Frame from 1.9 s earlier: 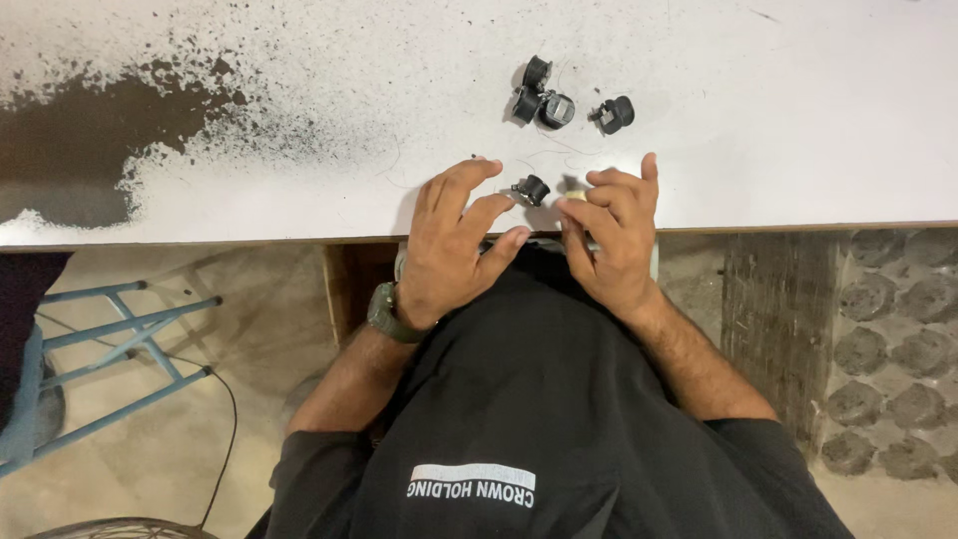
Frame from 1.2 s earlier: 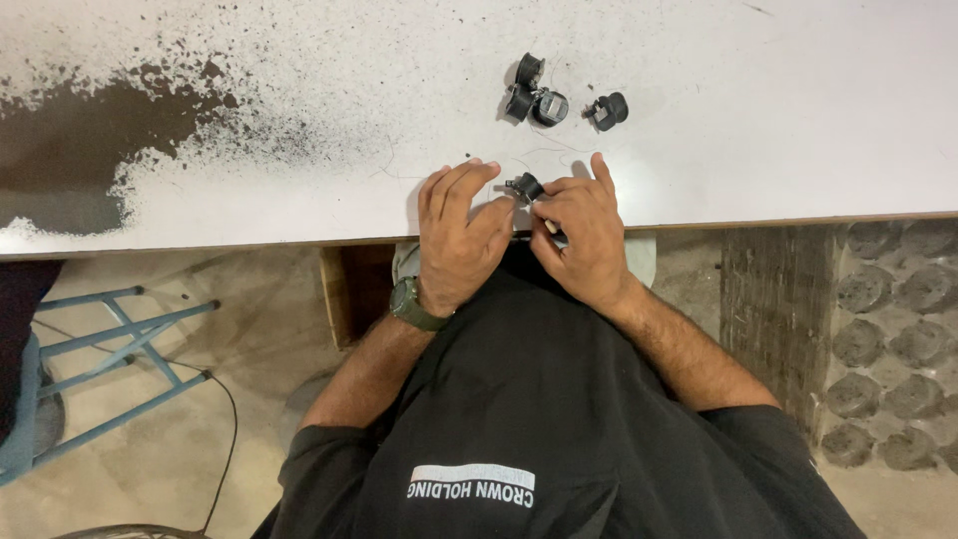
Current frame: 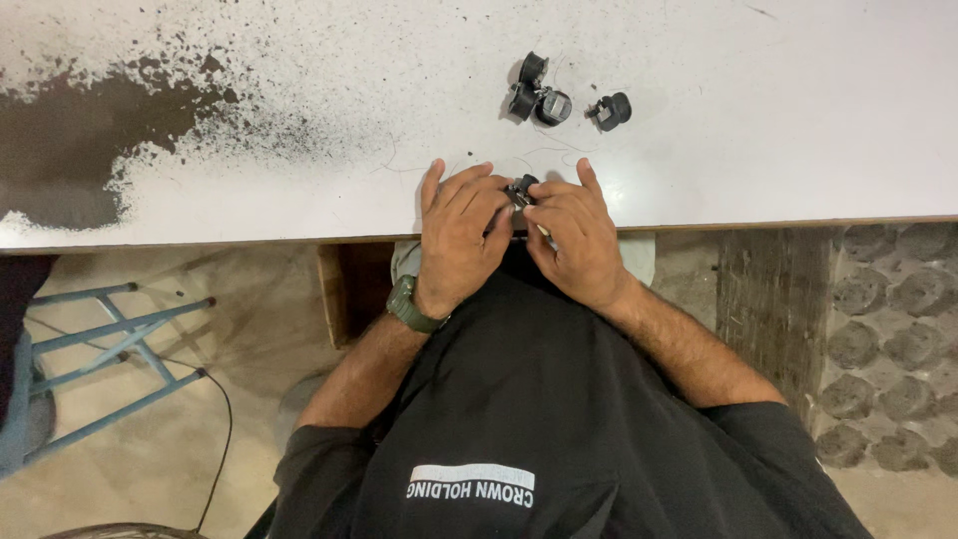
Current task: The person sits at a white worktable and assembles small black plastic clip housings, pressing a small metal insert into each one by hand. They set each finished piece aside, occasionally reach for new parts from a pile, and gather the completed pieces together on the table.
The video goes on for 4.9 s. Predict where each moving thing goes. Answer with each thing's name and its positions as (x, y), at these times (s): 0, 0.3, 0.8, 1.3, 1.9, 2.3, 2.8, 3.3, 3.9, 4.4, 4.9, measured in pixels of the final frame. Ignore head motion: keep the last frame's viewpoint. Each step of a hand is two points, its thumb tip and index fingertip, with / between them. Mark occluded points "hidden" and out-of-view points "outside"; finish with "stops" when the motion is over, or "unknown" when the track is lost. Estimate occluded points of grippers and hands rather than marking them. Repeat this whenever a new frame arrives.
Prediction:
small blade with taped handle: (542, 229) (558, 193) hidden hidden (538, 231) (626, 164) (592, 170) (558, 148) (566, 169) (574, 154) (555, 163)
small black plastic housing: (522, 190) (528, 190) (524, 194) (523, 199) (531, 201) (624, 136) (660, 114) stops
small black plastic housing: (521, 102) (521, 102) (521, 102) (521, 102) (521, 102) (522, 92) (522, 191) (529, 188) stops
left hand: (506, 210)/(506, 200) (506, 207)/(504, 176) (499, 208)/(502, 201) (498, 209)/(494, 204) (511, 213)/(504, 209) (567, 141)/(534, 120) (499, 203)/(519, 184) (522, 205)/(525, 182) (520, 207)/(526, 184) (521, 206)/(532, 184) (525, 219)/(527, 210)
right hand: (534, 218)/(532, 216) (536, 214)/(548, 181) (526, 212)/(540, 189) (530, 219)/(538, 191) (535, 228)/(538, 220) (619, 170)/(625, 157) (586, 209)/(576, 186) (544, 201)/(540, 164) (560, 197)/(558, 188) (544, 219)/(560, 172) (536, 214)/(549, 184)

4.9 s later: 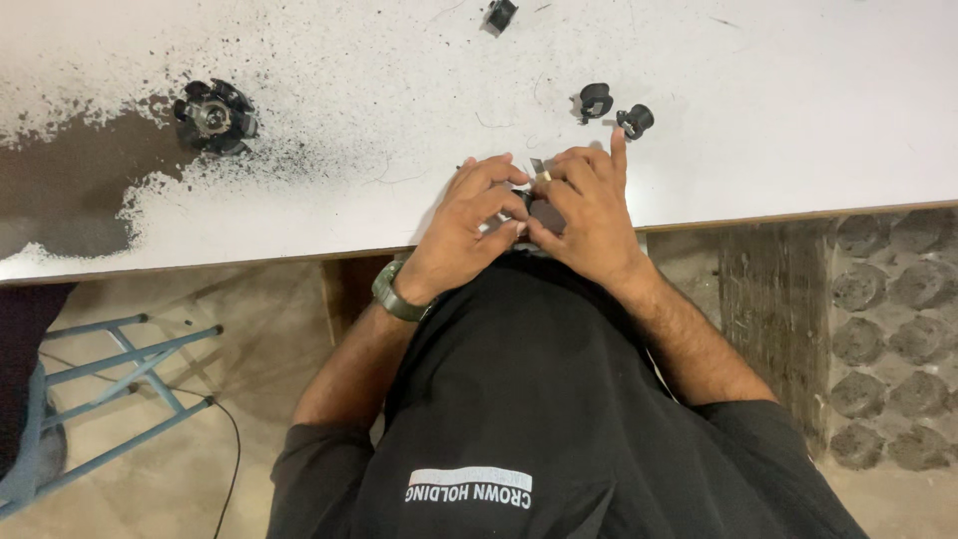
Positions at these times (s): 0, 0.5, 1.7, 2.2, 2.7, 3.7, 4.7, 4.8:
small blade with taped handle: (542, 174) (552, 175) (536, 236) (534, 244) (542, 199) hidden hidden hidden
small black plastic housing: (522, 201) (517, 199) (515, 201) (512, 203) (516, 198) (512, 211) (525, 208) (547, 194)
left hand: (516, 228)/(517, 218) (495, 250)/(482, 233) (498, 216)/(497, 207) (497, 219)/(497, 213) (493, 213)/(491, 190) (494, 213)/(494, 203) (514, 221)/(505, 217) (521, 215)/(517, 208)
right hand: (527, 223)/(536, 194) (530, 220)/(541, 199) (527, 231)/(527, 220) (526, 234)/(521, 228) (528, 219)/(533, 187) (517, 228)/(521, 199) (533, 233)/(532, 226) (556, 215)/(556, 206)

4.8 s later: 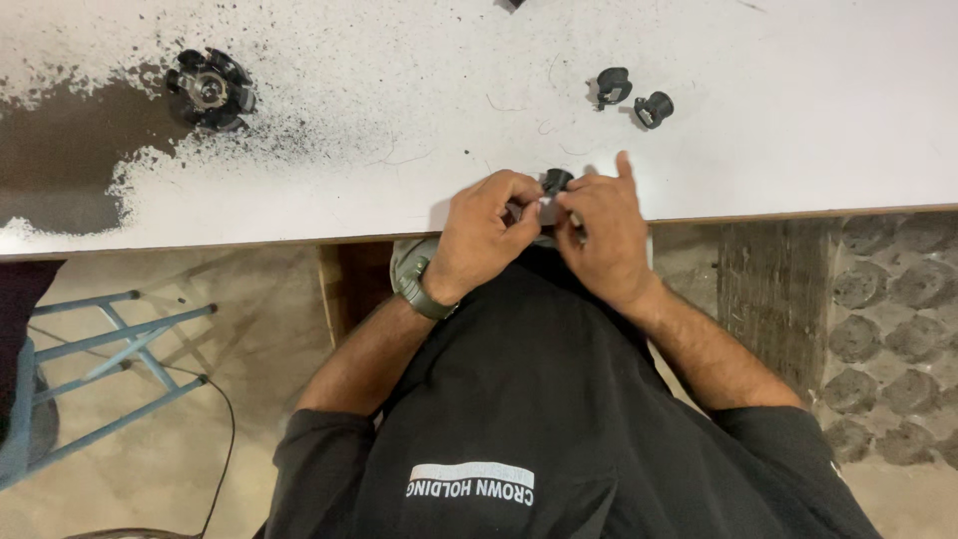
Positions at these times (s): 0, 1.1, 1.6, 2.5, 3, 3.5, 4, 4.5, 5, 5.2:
small blade with taped handle: hidden (473, 216) (610, 173) (529, 202) (528, 197) (529, 195) (528, 196) (535, 199) (536, 191) (534, 190)
round black stator with metal hub: (210, 90) (210, 85) (485, 177) (492, 189) stops
left hand: (529, 204)/(525, 196) (269, 67)/(181, 43) (510, 209)/(461, 106) (494, 190)/(490, 178) (498, 197)/(495, 184) (497, 189)/(489, 189) (499, 190)/(491, 189) (491, 185)/(481, 164) (479, 187)/(477, 163) (480, 180)/(479, 164)
right hand: (565, 204)/(567, 195) (483, 221)/(484, 211) (613, 183)/(623, 174) (522, 201)/(527, 188) (519, 196)/(522, 184) (520, 196)/(523, 183) (521, 198)/(522, 183) (527, 193)/(530, 183) stops

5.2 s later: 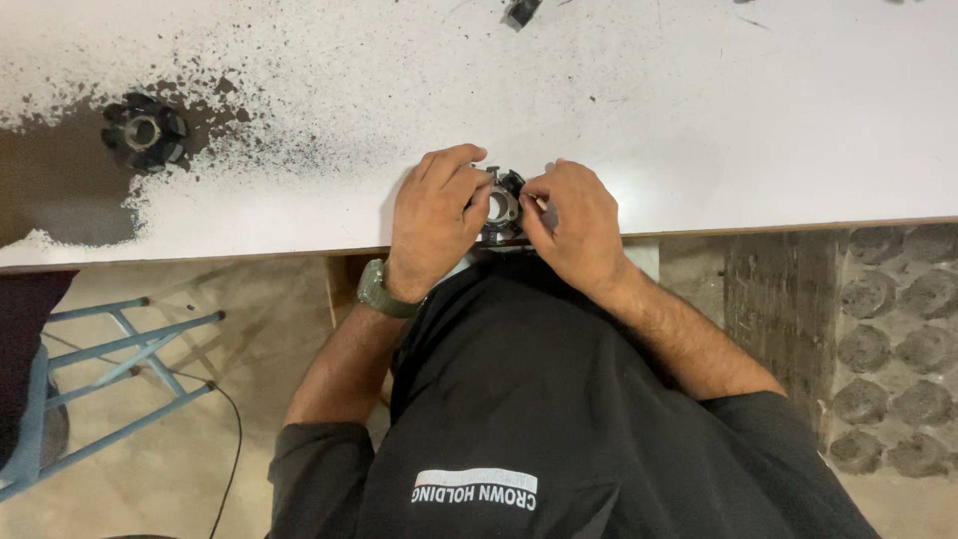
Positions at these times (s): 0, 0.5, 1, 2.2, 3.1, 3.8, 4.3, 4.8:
small blade with taped handle: (539, 202) hidden hidden (605, 191) (659, 138) (527, 209) (521, 208) (521, 201)
round black stator with metal hub: (495, 207) (505, 211) (505, 210) (575, 190) (656, 113) stops
round black stator with metal hub: (144, 132) (144, 132) (144, 132) (144, 132) (478, 202) (482, 197) (471, 193) (472, 190)
left hand: (485, 191)/(485, 177) (486, 192)/(489, 178) (485, 206)/(483, 194) (390, 170)/(370, 166) (482, 241)/(527, 162) (491, 203)/(483, 194) (484, 201)/(479, 188) (488, 194)/(481, 193)
right hand: (527, 201)/(531, 192) (524, 210)/(527, 199) (520, 217)/(523, 209) (590, 183)/(593, 178) (658, 152)/(667, 138) (520, 211)/(520, 194) (511, 206)/(511, 193) (514, 202)/(515, 191)

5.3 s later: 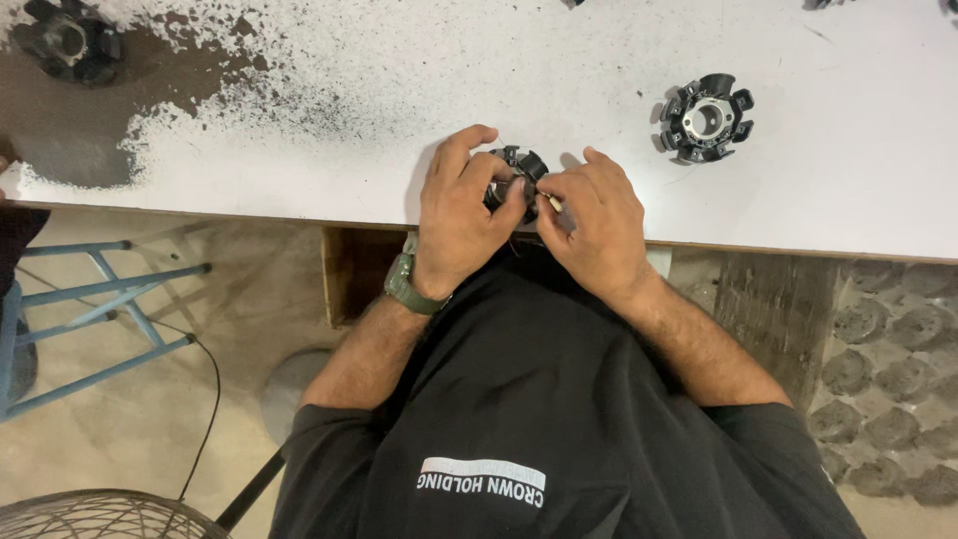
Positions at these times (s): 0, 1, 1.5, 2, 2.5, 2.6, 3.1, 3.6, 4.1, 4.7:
small blade with taped handle: (551, 199) (556, 198) (545, 198) (544, 198) (544, 194) (545, 195) (547, 194) (555, 186) (553, 174) (545, 198)
left hand: (518, 187)/(504, 181) (512, 183)/(503, 184) (507, 185)/(497, 191) (505, 184)/(500, 188) (505, 185)/(498, 190) (505, 183)/(498, 190) (498, 173)/(489, 178) (503, 175)/(493, 163) (499, 185)/(504, 167) (494, 179)/(497, 164)
right hand: (543, 197)/(548, 185) (545, 199)/(550, 186) (536, 198)/(539, 184) (537, 198)/(537, 183) (536, 196)/(538, 183) (536, 195)/(539, 183) (542, 191)/(544, 180) (541, 184)/(546, 173) (542, 176)/(546, 160) (532, 196)/(533, 177)

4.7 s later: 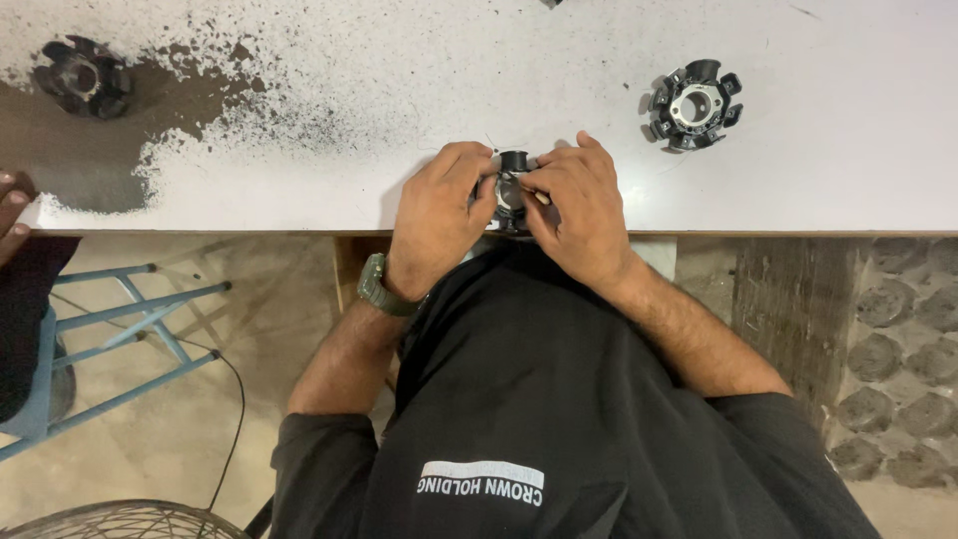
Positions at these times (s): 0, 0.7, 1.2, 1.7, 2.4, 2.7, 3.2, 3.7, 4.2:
small blade with taped handle: (539, 196) (539, 199) (598, 172) (658, 145) (706, 105) (679, 138) (573, 213) (571, 203) (574, 204)
round black stator with metal hub: (507, 192) (509, 191) (509, 193) (636, 148) (681, 110) stops
round black stator with metal hub: (82, 76) (82, 76) (82, 76) (75, 67) (532, 189) stops
left hand: (488, 180)/(490, 165) (486, 185)/(485, 174) (489, 191)/(486, 180) (109, 7)/outside (512, 221)/(598, 145) (534, 219)/(553, 182) (533, 193)/(532, 176) (541, 198)/(539, 187) (537, 194)/(527, 194)
right hand: (527, 195)/(525, 176) (530, 195)/(527, 182) (527, 197)/(520, 187) (648, 144)/(656, 139) (696, 101)/(707, 99) (670, 139)/(685, 126) (561, 209)/(568, 193) stops

